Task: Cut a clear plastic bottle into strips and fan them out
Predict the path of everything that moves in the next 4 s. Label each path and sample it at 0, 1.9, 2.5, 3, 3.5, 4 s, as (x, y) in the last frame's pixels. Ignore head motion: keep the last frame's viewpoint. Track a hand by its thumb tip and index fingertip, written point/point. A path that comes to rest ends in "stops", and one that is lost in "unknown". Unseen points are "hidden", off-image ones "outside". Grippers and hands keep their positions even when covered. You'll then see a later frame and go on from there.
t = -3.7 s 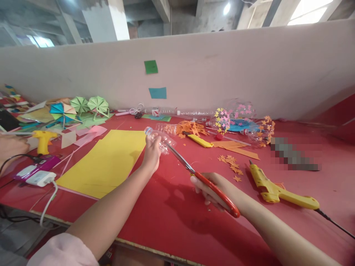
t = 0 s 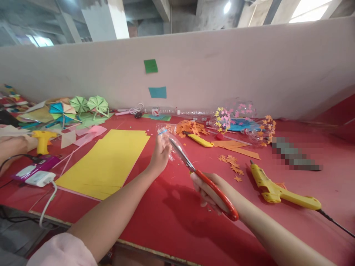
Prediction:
clear plastic bottle top section: (169, 144) (164, 141) (161, 140) (160, 140) (166, 141) (167, 140)
left hand: (173, 140)/(169, 136) (166, 139)/(162, 135) (162, 138)/(160, 136) (159, 137)/(158, 137) (162, 135)/(166, 137) (160, 137)/(168, 135)

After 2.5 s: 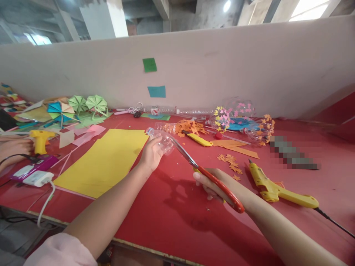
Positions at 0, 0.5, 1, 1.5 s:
left hand: (162, 137)/(159, 136) (159, 136)/(158, 136) (161, 134)/(165, 136) (159, 137)/(167, 134)

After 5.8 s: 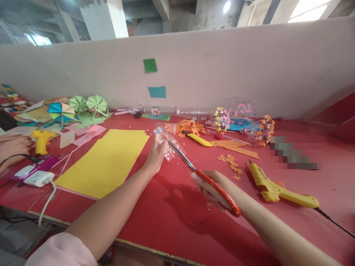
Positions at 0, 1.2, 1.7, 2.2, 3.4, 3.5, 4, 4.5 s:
clear plastic bottle top section: (166, 143) (172, 147) (170, 146) hidden (157, 141) stops
left hand: (168, 139)/(165, 133) (176, 143)/(173, 137) (177, 143)/(172, 137) unknown
right hand: (187, 174)/(203, 190) (187, 172)/(203, 189) (187, 174)/(205, 188) (187, 175)/(200, 190) (189, 182)/(213, 185) (189, 182)/(213, 186) (189, 182)/(207, 190) (187, 184)/(207, 189)

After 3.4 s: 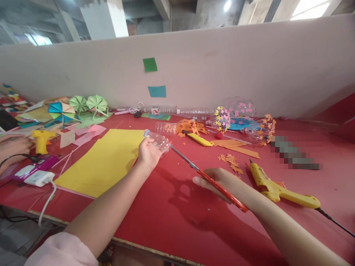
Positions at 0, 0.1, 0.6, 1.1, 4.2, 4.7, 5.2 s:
right hand: (189, 182)/(213, 185) (189, 182)/(213, 186) (189, 182)/(207, 190) (186, 184)/(207, 189) (187, 174)/(200, 189) (185, 178)/(204, 190) (186, 174)/(203, 190)

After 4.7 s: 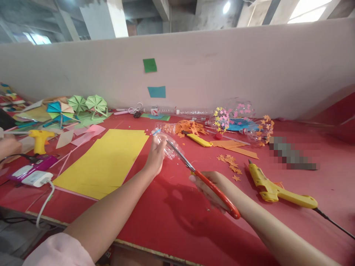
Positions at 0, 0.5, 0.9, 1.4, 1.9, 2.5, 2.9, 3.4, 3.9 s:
clear plastic bottle top section: hidden hidden (171, 147) (171, 147) (165, 144) (163, 144) (158, 142) stops

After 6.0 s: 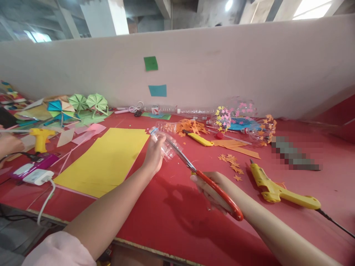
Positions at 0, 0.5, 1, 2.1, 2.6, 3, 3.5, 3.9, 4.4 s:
clear plastic bottle top section: hidden hidden hidden (172, 147) (173, 149) (169, 146) (164, 143) (159, 141) (159, 142)
right hand: (187, 177)/(205, 191) (188, 173)/(200, 190) (188, 171)/(202, 189) (187, 174)/(203, 190) (186, 173)/(206, 186) (189, 173)/(200, 189) (187, 179)/(205, 191) (189, 179)/(214, 186) (187, 182)/(209, 190)

